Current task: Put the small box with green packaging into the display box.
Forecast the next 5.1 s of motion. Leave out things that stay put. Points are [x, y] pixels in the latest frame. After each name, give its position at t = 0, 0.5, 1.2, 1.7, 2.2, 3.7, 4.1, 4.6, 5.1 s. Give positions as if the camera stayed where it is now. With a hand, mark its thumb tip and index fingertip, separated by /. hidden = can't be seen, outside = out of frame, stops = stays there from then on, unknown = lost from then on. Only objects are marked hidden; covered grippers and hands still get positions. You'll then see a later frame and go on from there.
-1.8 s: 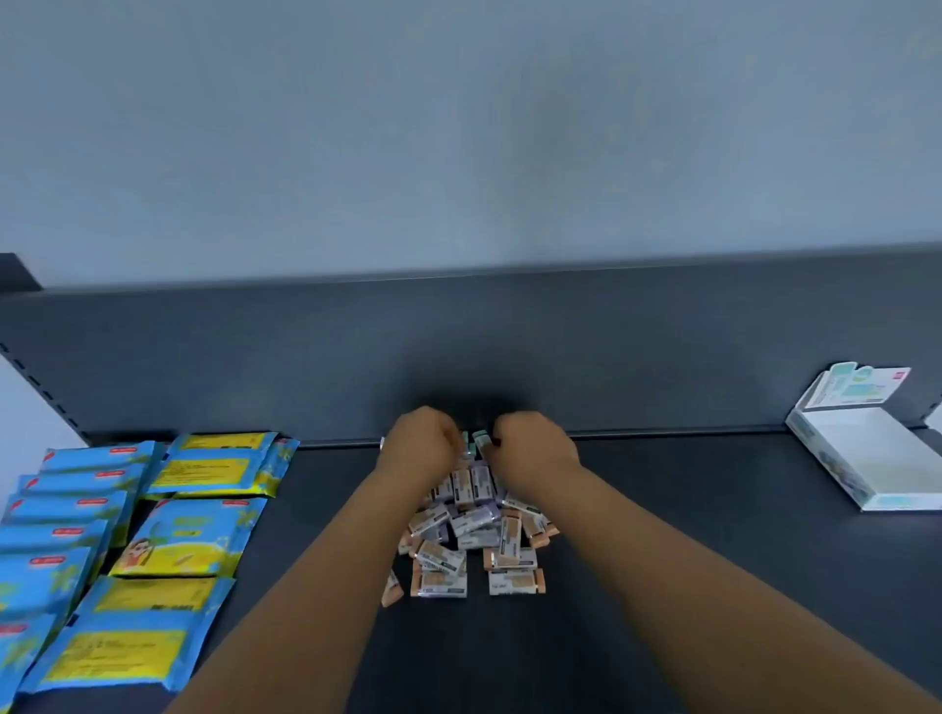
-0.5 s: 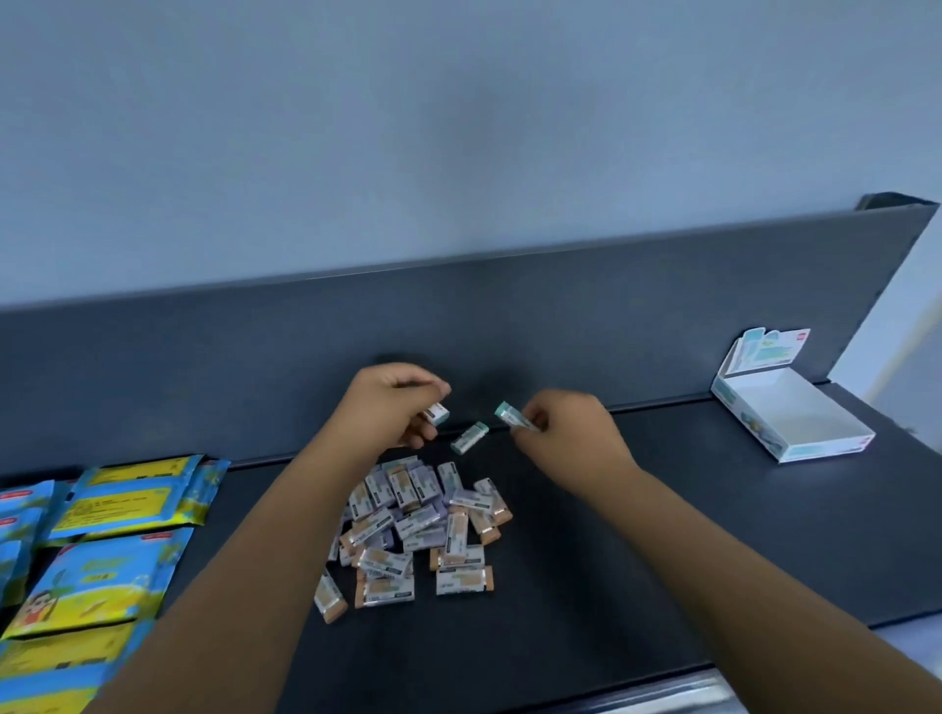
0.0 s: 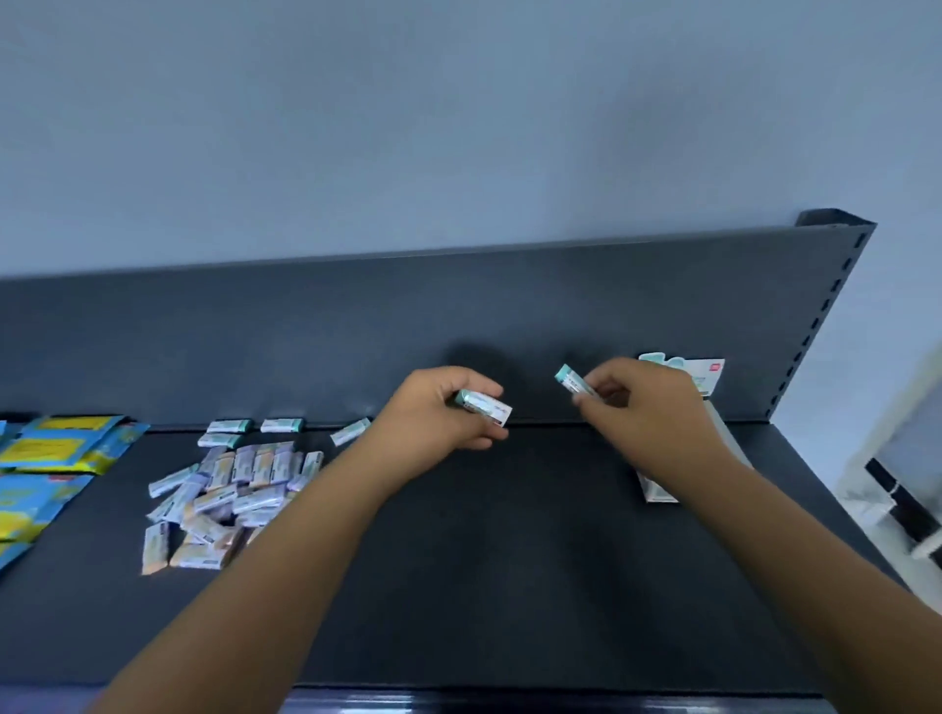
small green-and-white box: [483, 406] [647, 412] [667, 429] [664, 423] stops
small green-and-white box: [575, 384] [709, 386] [721, 413] [701, 415] stops
left hand: [484, 427]/[496, 399] [661, 425]/[667, 413] [683, 425]/[667, 413] [664, 438]/[657, 437] [667, 435]/[654, 422] [688, 395]/[654, 385] [638, 457]/[574, 441] [487, 487]/[445, 461] [424, 466]/[402, 441]
right hand: [578, 395]/[585, 398] [718, 392]/[719, 397] [736, 421]/[732, 417] [714, 413]/[715, 418] [722, 416]/[710, 418] [727, 403]/[711, 399] [701, 428]/[691, 386] [520, 470]/[541, 426] [439, 442]/[451, 420]

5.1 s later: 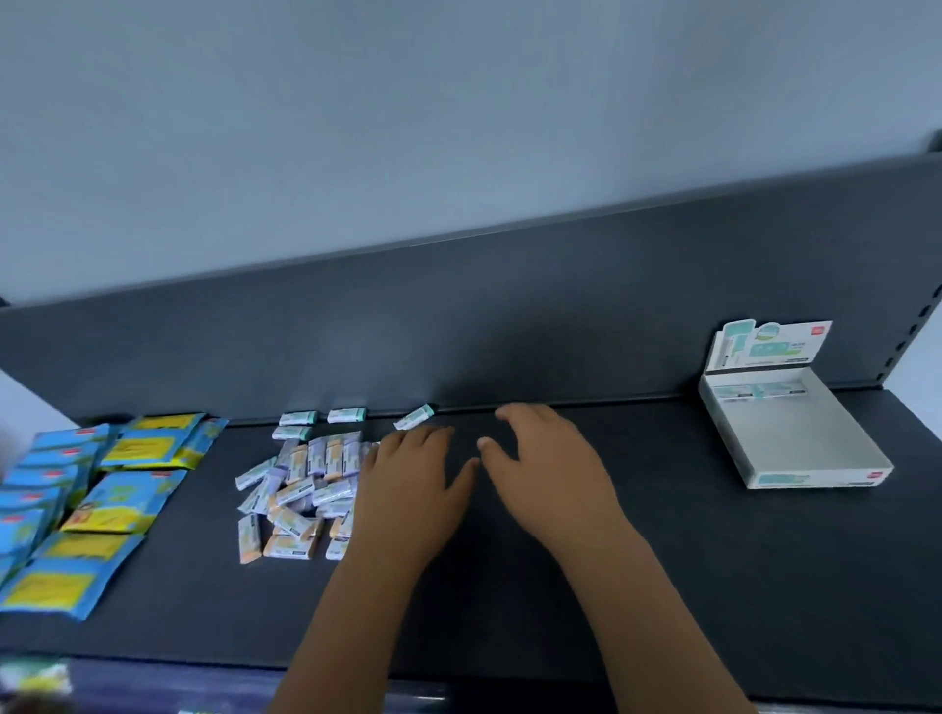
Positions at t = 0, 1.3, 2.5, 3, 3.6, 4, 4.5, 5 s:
small green-and-white box: [291, 433] [263, 440] [232, 423] [370, 425] [537, 455] [627, 431] [750, 401] [742, 410]
small green-and-white box: [299, 418] [274, 422] [287, 421] [436, 416] [598, 449] [683, 416] [797, 385] [811, 386]
left hand: [474, 459]/[450, 431] [245, 459]/[262, 444] [216, 431]/[225, 413] [359, 438]/[361, 418] [535, 472]/[534, 442] [627, 442]/[631, 414] [763, 404]/[755, 378] [744, 406]/[739, 401]
right hand: [487, 435]/[498, 409] [277, 434]/[271, 427] [273, 426]/[284, 420] [442, 432]/[436, 410] [615, 463]/[604, 436] [701, 429]/[692, 409] [822, 399]/[814, 374] [833, 386]/[816, 378]

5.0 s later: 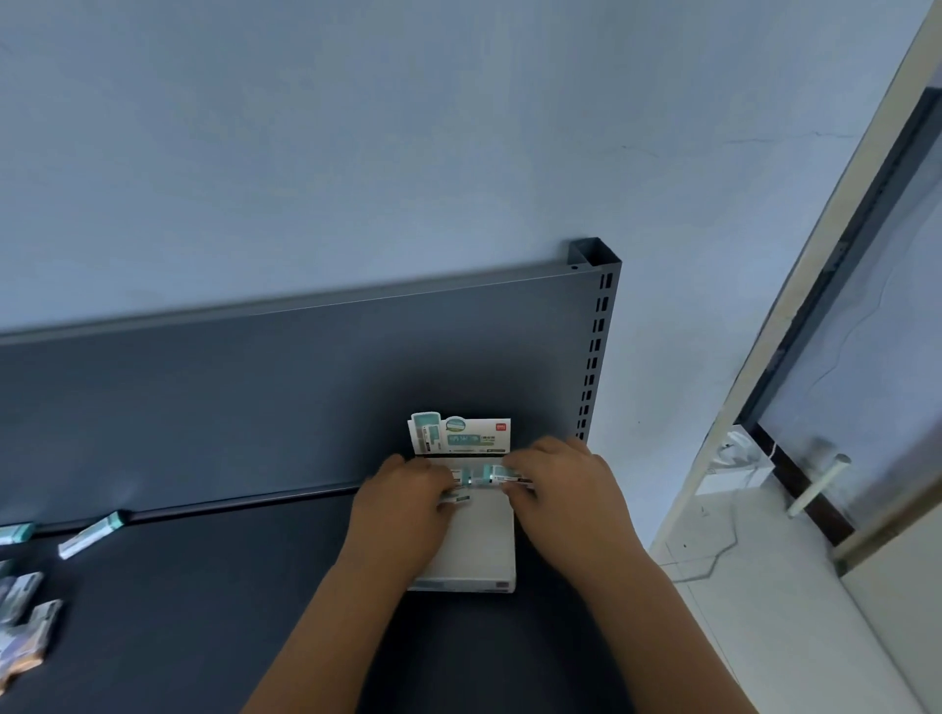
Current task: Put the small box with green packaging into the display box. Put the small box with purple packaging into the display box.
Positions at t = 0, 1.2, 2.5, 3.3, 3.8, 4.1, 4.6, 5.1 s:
small green-and-white box: [505, 474] [475, 491] hidden [487, 493] [487, 493] [487, 493] [487, 493] hidden
left hand: [452, 496]/[452, 489] [417, 528]/[430, 518] [389, 476]/[372, 444] [194, 612]/[202, 572] [221, 630]/[219, 581] [171, 642]/[176, 592] outside outside
right hand: [511, 479]/[505, 467] [501, 517]/[496, 510] [413, 487]/[430, 462] [201, 595]/[244, 534] [245, 601]/[284, 543] [179, 619]/[219, 564] outside outside

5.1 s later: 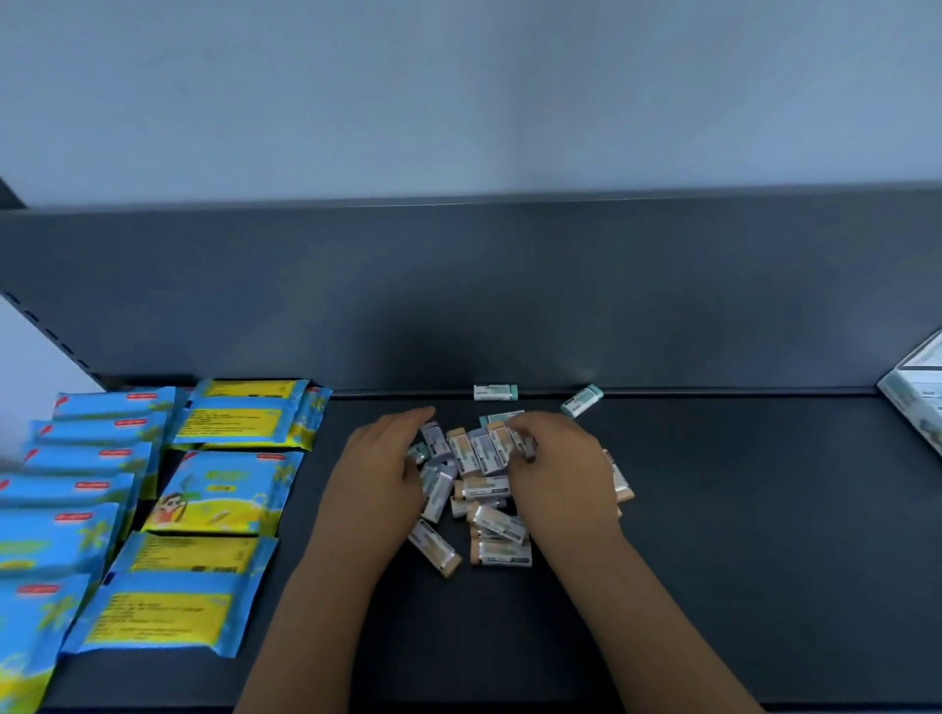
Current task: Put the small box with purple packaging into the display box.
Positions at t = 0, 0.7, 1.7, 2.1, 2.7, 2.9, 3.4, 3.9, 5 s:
small green-and-white box: hidden hidden [370, 486] [354, 465] [423, 469] [506, 456] [806, 462] outside [903, 407]
small green-and-white box: [496, 392] [492, 392] [488, 394] [433, 394] [521, 395] [598, 404] [888, 404] outside outside
left hand: [401, 468]/[428, 410] [402, 459]/[417, 410] [373, 494]/[371, 480] [361, 483]/[356, 456] [429, 486]/[446, 438] [510, 477]/[522, 432] [847, 493]/[842, 452] outside [938, 405]/[923, 393]
right hand: [527, 460]/[508, 429] [521, 404]/[504, 390] [474, 400]/[474, 371] [430, 383]/[445, 364] [524, 417]/[530, 394] [622, 425]/[628, 401] outside outside outside

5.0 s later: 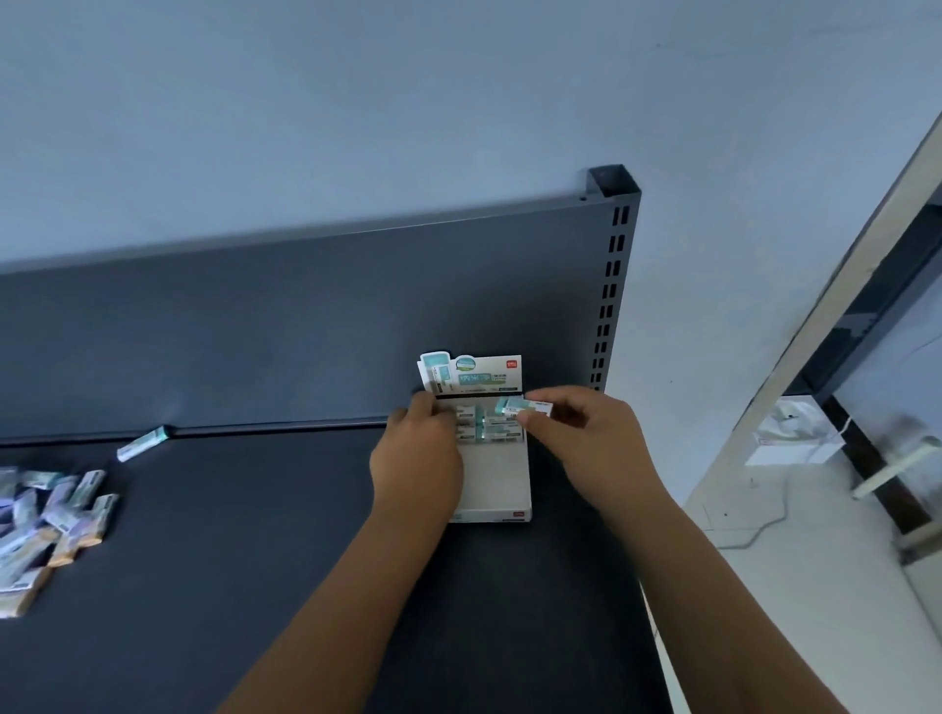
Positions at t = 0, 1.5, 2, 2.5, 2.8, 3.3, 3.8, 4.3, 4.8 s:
small green-and-white box: [524, 406] [498, 428] [511, 433] stops
small green-and-white box: [143, 443] [143, 443] [143, 443] [143, 443] [143, 443] [143, 443] [116, 446] [90, 449] outside
left hand: [435, 438]/[446, 423] [419, 418]/[427, 408] [299, 477]/[281, 434] [57, 517]/[79, 489] [2, 526]/[27, 505] outside outside outside outside
right hand: [525, 409]/[524, 394] [470, 437]/[486, 405] [311, 464]/[363, 423] [23, 489]/[135, 443] outside/[76, 467] outside/[9, 497] [81, 427]/[133, 441] [57, 461]/[68, 432] outside

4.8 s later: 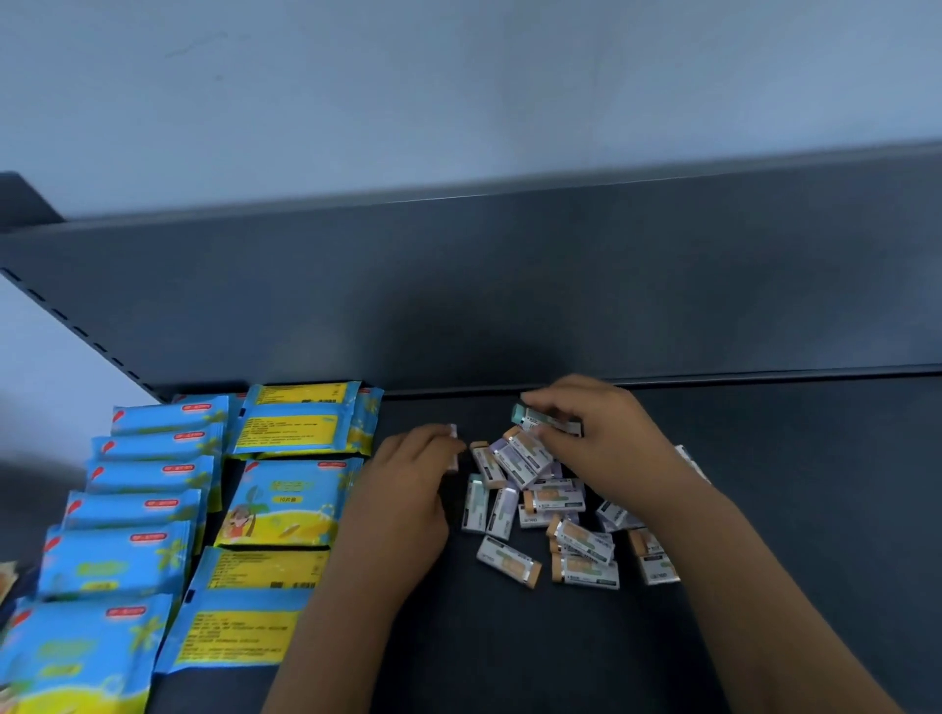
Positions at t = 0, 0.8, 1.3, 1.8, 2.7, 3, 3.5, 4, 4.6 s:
small green-and-white box: [475, 504] [472, 509] [472, 503] [464, 479] hidden hidden [794, 449] outside outside
small green-and-white box: [545, 420] [536, 427] [538, 407] [529, 420] [705, 435] [758, 458] [860, 425] outside outside
left hand: [425, 495]/[462, 440] [468, 528]/[461, 504] [462, 529]/[452, 513] [446, 501]/[442, 471] [593, 476]/[602, 440] [689, 484]/[680, 442] [806, 465]/[790, 429] outside outside
right hand: [536, 428]/[521, 392] [535, 441]/[522, 413] [534, 418]/[515, 393] [528, 434]/[519, 403] [733, 451]/[709, 425] [801, 471]/[781, 452] [906, 444]/[881, 416] outside outside

